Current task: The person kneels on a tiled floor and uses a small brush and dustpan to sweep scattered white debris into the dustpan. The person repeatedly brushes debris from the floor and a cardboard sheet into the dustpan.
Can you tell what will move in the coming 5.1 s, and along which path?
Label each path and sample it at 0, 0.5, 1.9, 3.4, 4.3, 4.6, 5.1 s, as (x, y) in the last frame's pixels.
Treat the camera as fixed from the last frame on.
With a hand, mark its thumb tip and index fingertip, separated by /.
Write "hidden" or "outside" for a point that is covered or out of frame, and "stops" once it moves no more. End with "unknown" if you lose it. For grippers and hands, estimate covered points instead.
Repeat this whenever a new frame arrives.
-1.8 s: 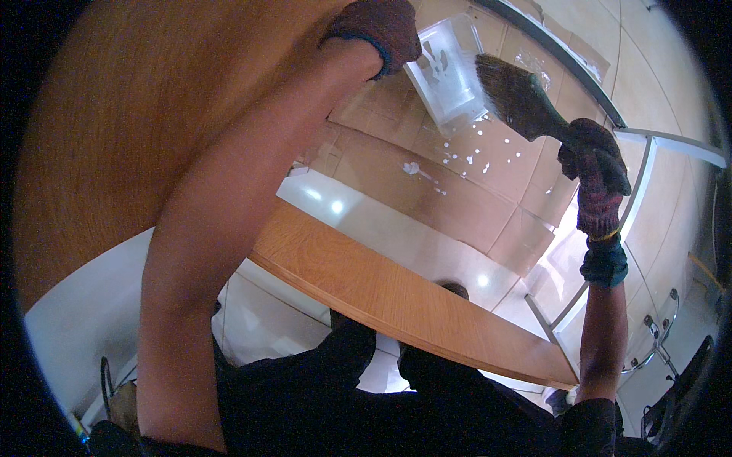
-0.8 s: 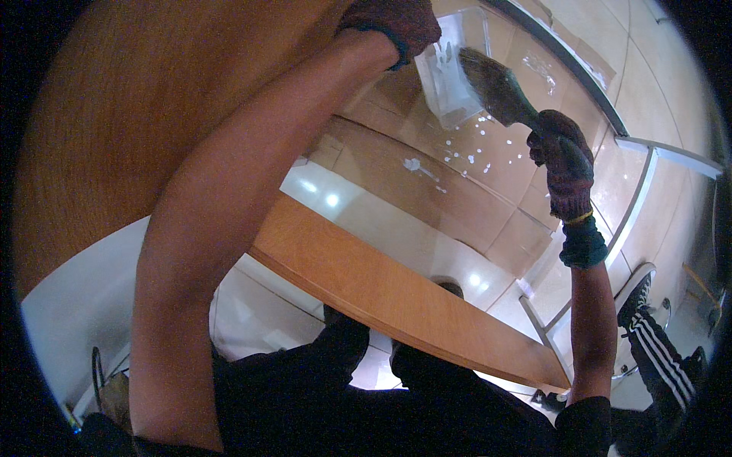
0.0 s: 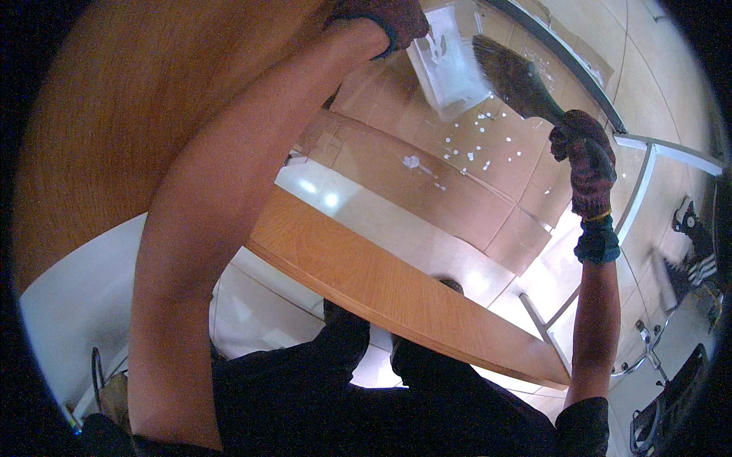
clear plastic tub: (451, 61) (444, 60) (447, 79) (450, 83) (450, 84) hidden hidden
green-handled paintbrush: (526, 89) (538, 93) outside outside outside outside outside
left hand: (414, 24)/(395, 14) (405, 20)/(384, 13) (398, 67)/(388, 53) (396, 72)/(397, 43) (397, 74)/(389, 59) unknown
right hand: (576, 137)/(568, 116) (585, 147)/(577, 127) (469, 27)/(453, 13) (452, 16)/(433, 1) (455, 23)/(424, 7) (454, 29)/(430, 14) (459, 32)/(435, 17)

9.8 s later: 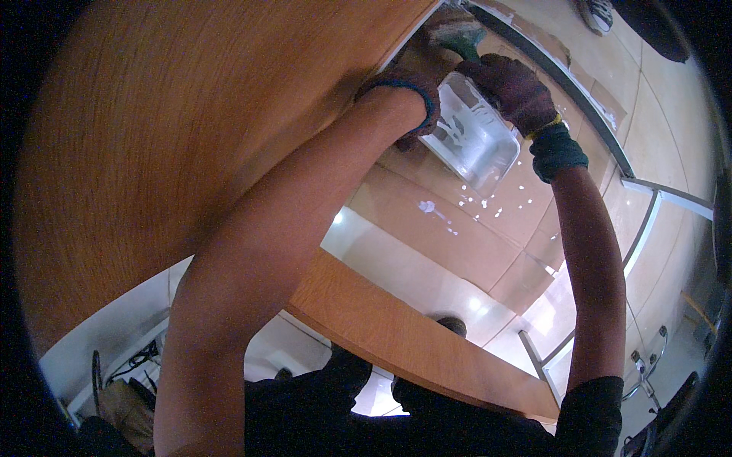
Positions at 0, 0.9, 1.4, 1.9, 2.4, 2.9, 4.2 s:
clear plastic tub: (470, 134) (467, 135) (471, 132) (472, 127) (476, 126) (479, 126) (475, 107)
green-handled paintbrush: (461, 39) (563, 95) (589, 138) (536, 156) (533, 153) (532, 152) (560, 158)
left hand: (418, 121)/(409, 109) (398, 133)/(389, 125) (395, 121)/(397, 114) (419, 106)/(418, 99) (420, 96)/(423, 90) (456, 83)/(437, 77) (441, 66)/(426, 58)
right hand: (484, 82)/(464, 64) (609, 141)/(606, 122) (640, 197)/(630, 165) (575, 194)/(569, 171) (571, 194)/(567, 175) (568, 187)/(563, 168) (607, 207)/(597, 184)

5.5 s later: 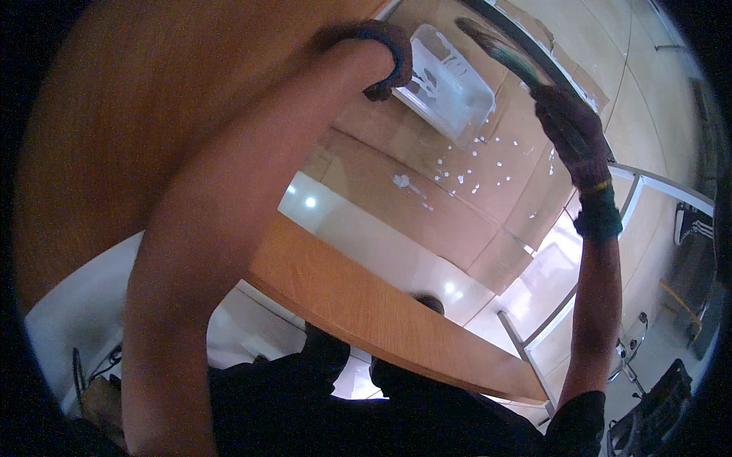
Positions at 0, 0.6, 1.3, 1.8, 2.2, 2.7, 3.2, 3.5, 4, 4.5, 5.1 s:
green-handled paintbrush: (512, 59) (479, 18) (514, 42) (485, 26) (476, 27) (473, 23) (472, 24) (475, 24) (480, 27) (499, 54) (514, 51)
left hand: (366, 89)/(377, 81) (377, 87)/(373, 78) (374, 92)/(378, 83) (372, 98)/(377, 82) (378, 96)/(381, 80) (376, 92)/(382, 86) (388, 86)/(383, 80) (390, 89)/(380, 83) (373, 96)/(377, 85) (361, 97)/(368, 88) (361, 94)/(366, 87)
right hand: (547, 113)/(540, 91) (499, 58)/(484, 44) (515, 80)/(507, 62) (498, 67)/(487, 48) (492, 67)/(478, 48) (486, 63)/(470, 47) (484, 62)/(471, 52) (492, 62)/(477, 52) (506, 76)/(488, 61) (525, 103)/(510, 88) (532, 97)/(526, 79)

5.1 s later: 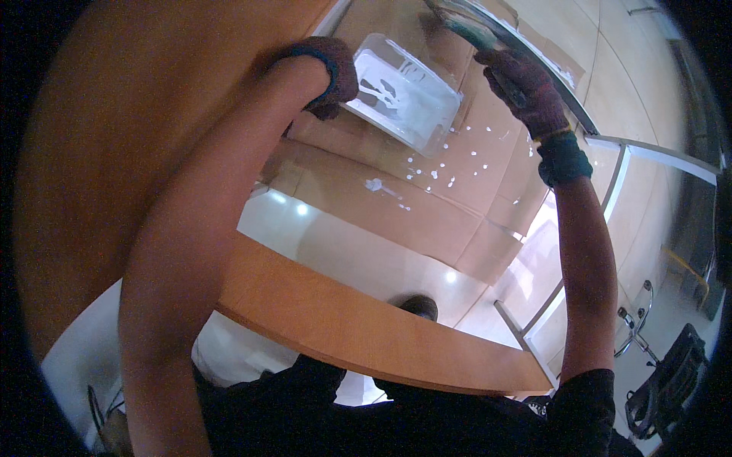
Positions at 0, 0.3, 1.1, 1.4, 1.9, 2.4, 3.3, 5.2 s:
clear plastic tub: (401, 95) (403, 95) (402, 96) (401, 95) (399, 95) (402, 95) (400, 96) (408, 78)
green-handled paintbrush: (472, 32) (511, 50) (473, 34) (510, 49) (494, 44) (488, 56) (500, 66) (465, 90)
left hand: (317, 105)/(323, 95) (314, 110)/(325, 94) (322, 106)/(328, 92) (311, 105)/(319, 95) (307, 107)/(316, 96) (308, 101)/(317, 95) (307, 105)/(314, 98) (380, 54)/(359, 53)
right hand: (499, 79)/(489, 60) (521, 96)/(516, 78) (490, 85)/(485, 64) (520, 97)/(518, 79) (507, 93)/(501, 76) (508, 101)/(495, 87) (510, 114)/(501, 95) (505, 124)/(501, 109)

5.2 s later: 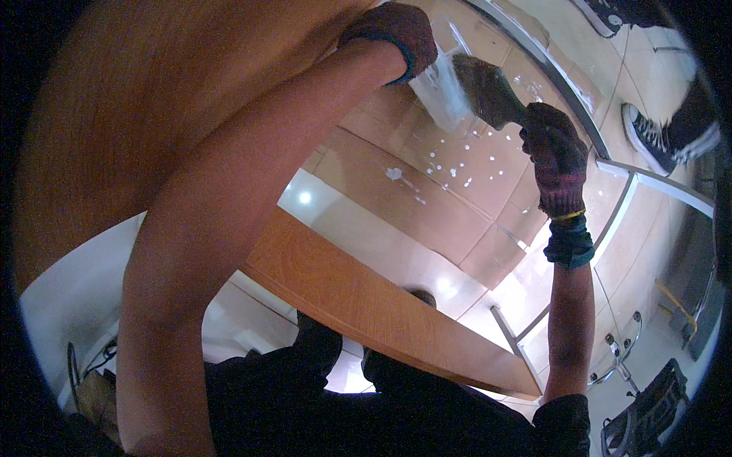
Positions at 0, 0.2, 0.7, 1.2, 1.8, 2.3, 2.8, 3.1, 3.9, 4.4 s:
green-handled paintbrush: (495, 97) (487, 95) (504, 96) (496, 91) (531, 99) (545, 110) (532, 99) (546, 85) (458, 4) (456, 5)
left hand: (422, 51)/(401, 47) (400, 53)/(396, 50) (402, 44)/(392, 38) (409, 34)/(397, 33) (405, 29)/(395, 27) (405, 26)/(394, 24) (400, 26)/(389, 26) (395, 39)/(386, 35) (407, 55)/(393, 48) (405, 55)/(391, 46)
right hand: (527, 134)/(526, 119) (519, 133)/(517, 116) (550, 148)/(546, 124) (545, 120)/(537, 102) (579, 147)/(571, 128) (592, 156)/(584, 137) (580, 147)/(572, 127) (592, 150)/(579, 125) (484, 39)/(472, 28) (478, 38)/(466, 25)

